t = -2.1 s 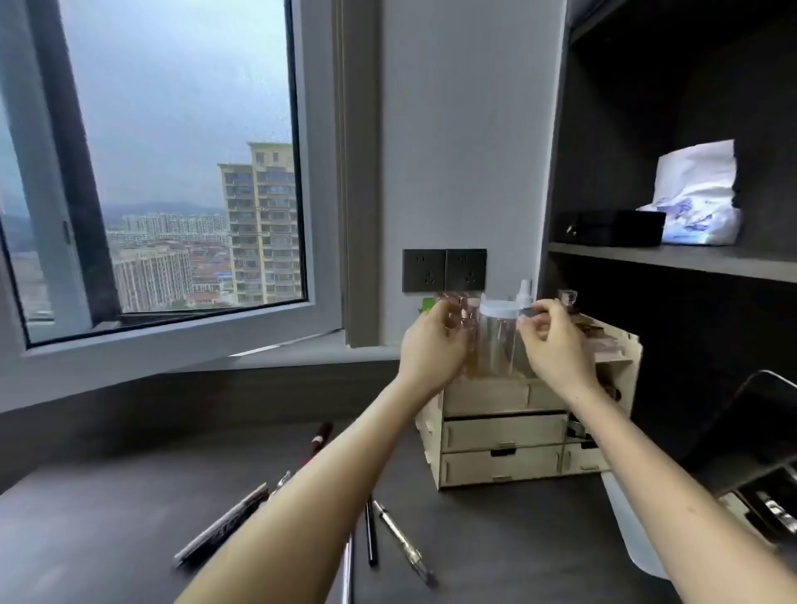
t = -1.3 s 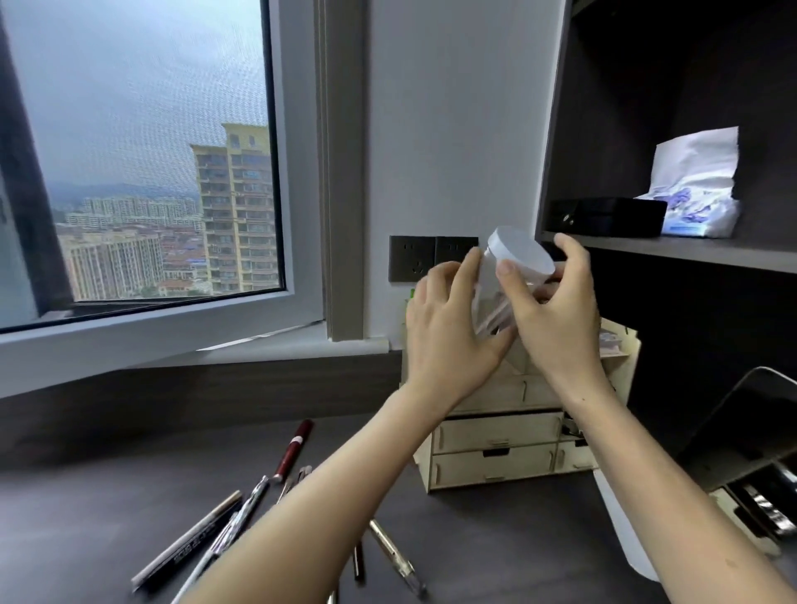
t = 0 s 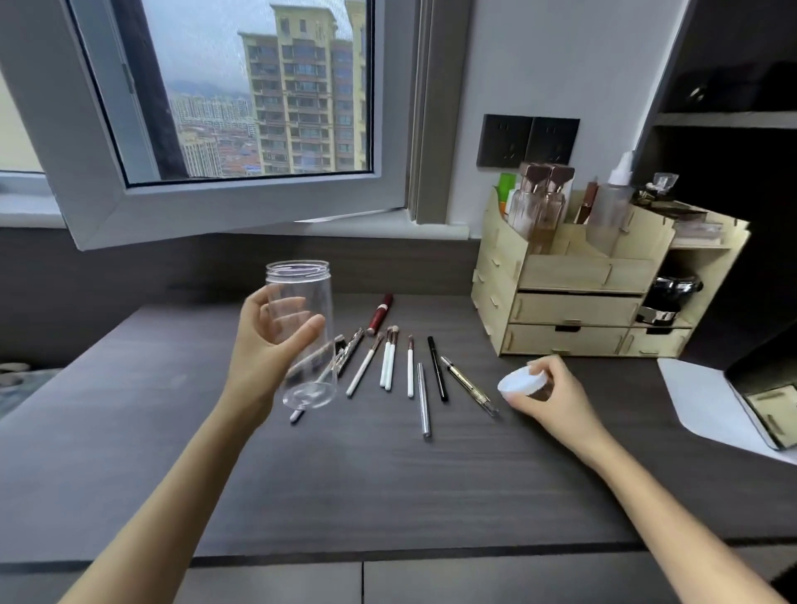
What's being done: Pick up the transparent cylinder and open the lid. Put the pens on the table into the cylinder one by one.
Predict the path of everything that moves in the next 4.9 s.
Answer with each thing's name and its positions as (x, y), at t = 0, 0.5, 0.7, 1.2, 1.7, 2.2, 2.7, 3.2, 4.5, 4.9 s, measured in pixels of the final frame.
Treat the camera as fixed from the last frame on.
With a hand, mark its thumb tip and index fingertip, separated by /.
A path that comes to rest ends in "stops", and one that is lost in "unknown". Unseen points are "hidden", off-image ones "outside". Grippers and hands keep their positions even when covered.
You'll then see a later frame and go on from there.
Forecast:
transparent cylinder jar: (304, 336) (320, 344) (322, 357) (315, 373) (289, 366) (322, 390) (331, 392) (326, 390) (291, 385) (215, 315)
gold pen: (470, 386) (452, 368) (468, 382) (357, 372) (291, 386) (339, 403) (345, 409) (342, 403) hidden hidden
slim silver pen: (423, 401) (423, 401) (423, 401) (423, 401) (423, 401) (430, 395) (339, 322) (335, 369) (279, 379) (207, 320)
slim black pen: (437, 369) (437, 369) (437, 369) (437, 369) (437, 369) (437, 369) (437, 369) (437, 369) (280, 393) (219, 318)
left hand: (321, 322)/(291, 286) (350, 348)/(313, 296) (353, 371)/(317, 309) (345, 400)/(333, 332) (310, 397)/(287, 330) (346, 403)/(315, 341) (356, 406)/(323, 341) (353, 407)/(324, 338) (318, 403)/(289, 334) (242, 316)/(194, 274)
right hand: (506, 399)/(525, 377) (458, 365)/(464, 354) (460, 360)/(459, 362) (377, 357)/(368, 364) (391, 332)/(380, 333) (425, 381)/(432, 356) (338, 315)/(343, 311) (435, 318)/(436, 317) (317, 313)/(306, 317) (341, 318)/(325, 317)

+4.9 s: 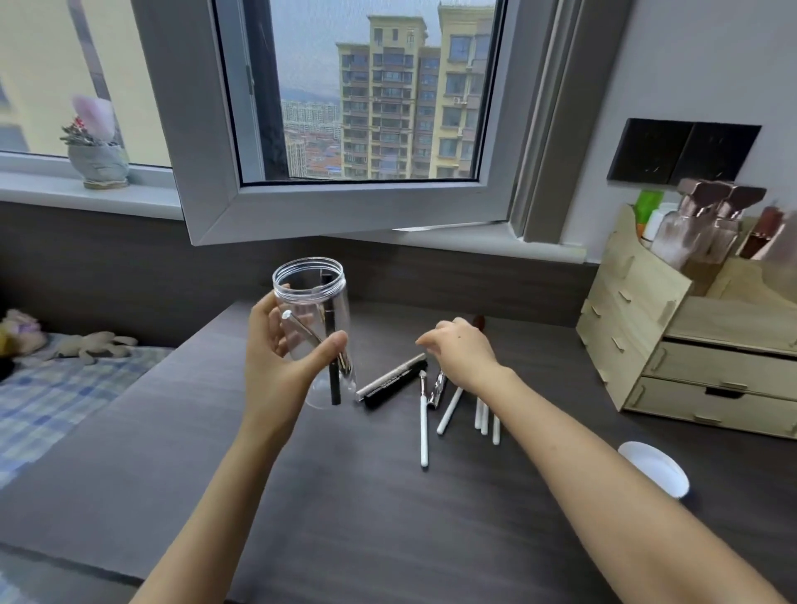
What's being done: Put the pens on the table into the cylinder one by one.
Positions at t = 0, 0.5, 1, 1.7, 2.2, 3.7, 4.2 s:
transparent cylinder jar: (318, 334) (317, 341) (363, 353) (337, 354) (341, 355) (365, 367) (364, 370)
slim silver pen: (311, 341) (304, 344) (315, 350) (330, 359) (325, 354) (349, 364) (347, 366)
slim black pen: (333, 349) (319, 353) (329, 361) (343, 372) (338, 378) (362, 391) (360, 393)
beige pen: (390, 377) (381, 377) (460, 315) (397, 341) (355, 359) (379, 362) (376, 370)
black marker pen: (396, 385) (396, 385) (396, 385) (393, 385) (423, 298) (371, 375) (368, 379)
dark red pen: (478, 324) (478, 324) (478, 324) (478, 324) (478, 324) (467, 294) (433, 251)
left hand: (345, 338)/(300, 286) (349, 350)/(300, 302) (372, 376)/(353, 319) (365, 365)/(321, 311) (371, 370)/(325, 312) (389, 385)/(354, 320) (391, 387)/(354, 323)
right hand: (434, 341)/(416, 337) (423, 348)/(406, 349) (503, 316)/(493, 321) (415, 365)/(403, 351) (438, 299)/(434, 294) (456, 293)/(463, 290) (407, 259)/(427, 238)

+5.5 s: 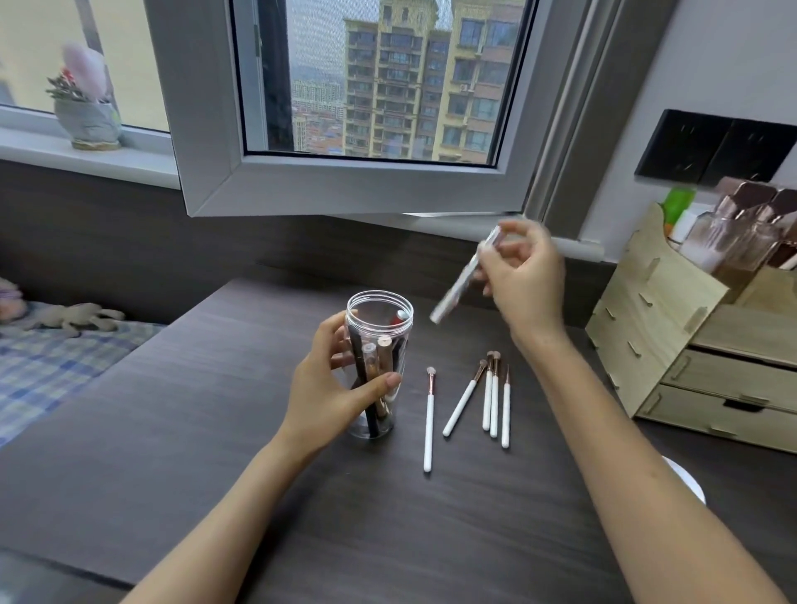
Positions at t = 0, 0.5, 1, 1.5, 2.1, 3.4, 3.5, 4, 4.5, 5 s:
patterned silver pen: (464, 275) (390, 320) hidden hidden hidden hidden hidden hidden hidden hidden
white makeup brush: (506, 408) (506, 408) (507, 410) (520, 315) (376, 318) hidden hidden hidden hidden hidden
white makeup brush: (428, 420) (428, 420) (428, 420) (428, 420) (428, 420) (384, 312) (376, 322) (380, 331) hidden hidden
white makeup brush: (494, 397) (494, 397) (494, 397) (494, 397) (494, 397) (494, 397) (494, 397) (494, 398) (524, 375) (389, 311)
right hand: (482, 246)/(491, 228) (388, 291)/(387, 287) (498, 367)/(521, 387) (525, 283)/(519, 282) (386, 290)/(374, 307) (388, 278)/(387, 273) (377, 296)/(377, 309) (490, 364)/(501, 361) (516, 346)/(516, 352) (390, 285)/(392, 262)

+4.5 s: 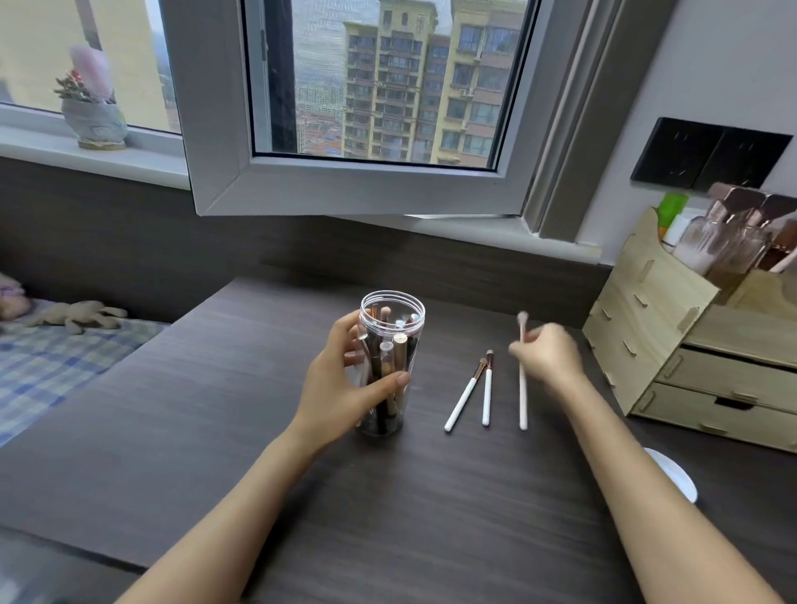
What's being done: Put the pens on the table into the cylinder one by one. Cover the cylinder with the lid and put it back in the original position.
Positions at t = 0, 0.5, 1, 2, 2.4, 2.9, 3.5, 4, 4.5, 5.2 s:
transparent cylinder jar: (386, 364) (385, 364) (387, 365) (386, 365) (387, 366) (388, 365) (395, 372) (399, 375) (424, 380) (483, 404)
white round lid: (671, 476) (671, 476) (671, 476) (671, 476) (671, 476) (671, 476) (671, 476) (671, 476) (650, 468) (538, 355)
white makeup brush: (523, 372) (396, 307) hidden hidden hidden hidden hidden hidden hidden hidden
white makeup brush: (487, 390) (487, 390) (486, 393) (400, 297) (399, 323) hidden hidden hidden hidden hidden
white makeup brush: (466, 395) (466, 395) (466, 395) (466, 395) (466, 395) (481, 386) (400, 304) hidden hidden hidden
left hand: (409, 377)/(378, 311) (411, 378)/(380, 313) (409, 377)/(380, 312) (410, 379)/(380, 313) (409, 380)/(382, 314) (409, 378)/(380, 313) (418, 386)/(391, 316) (420, 391)/(394, 320) (444, 397)/(417, 329) (512, 419)/(473, 349)
right hand: (516, 345)/(516, 351) (396, 283)/(397, 261) (486, 360)/(491, 347) (390, 291)/(400, 298) (450, 269)/(433, 294) (483, 340)/(479, 335) (404, 284)/(393, 267) (429, 325)/(410, 290) (614, 469)/(627, 431) (503, 364)/(533, 350)

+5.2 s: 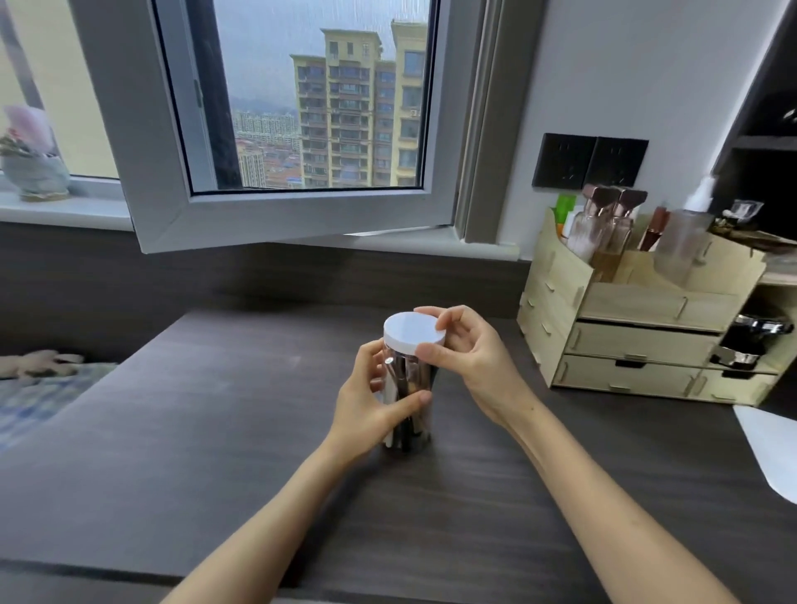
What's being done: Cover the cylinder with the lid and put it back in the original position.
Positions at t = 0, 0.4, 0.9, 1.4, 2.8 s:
transparent cylinder jar: (408, 387) (408, 389) (409, 387) (427, 364) (660, 245)
white round lid: (413, 331) (410, 332) (415, 331) (427, 300) (688, 191)
left hand: (432, 395)/(398, 343) (431, 396)/(398, 344) (435, 397)/(399, 346) (451, 370)/(416, 322) (624, 223)/(649, 185)
right hand: (417, 350)/(438, 334) (416, 323)/(425, 279) (403, 348)/(413, 295) (431, 402)/(445, 329) (618, 262)/(668, 254)

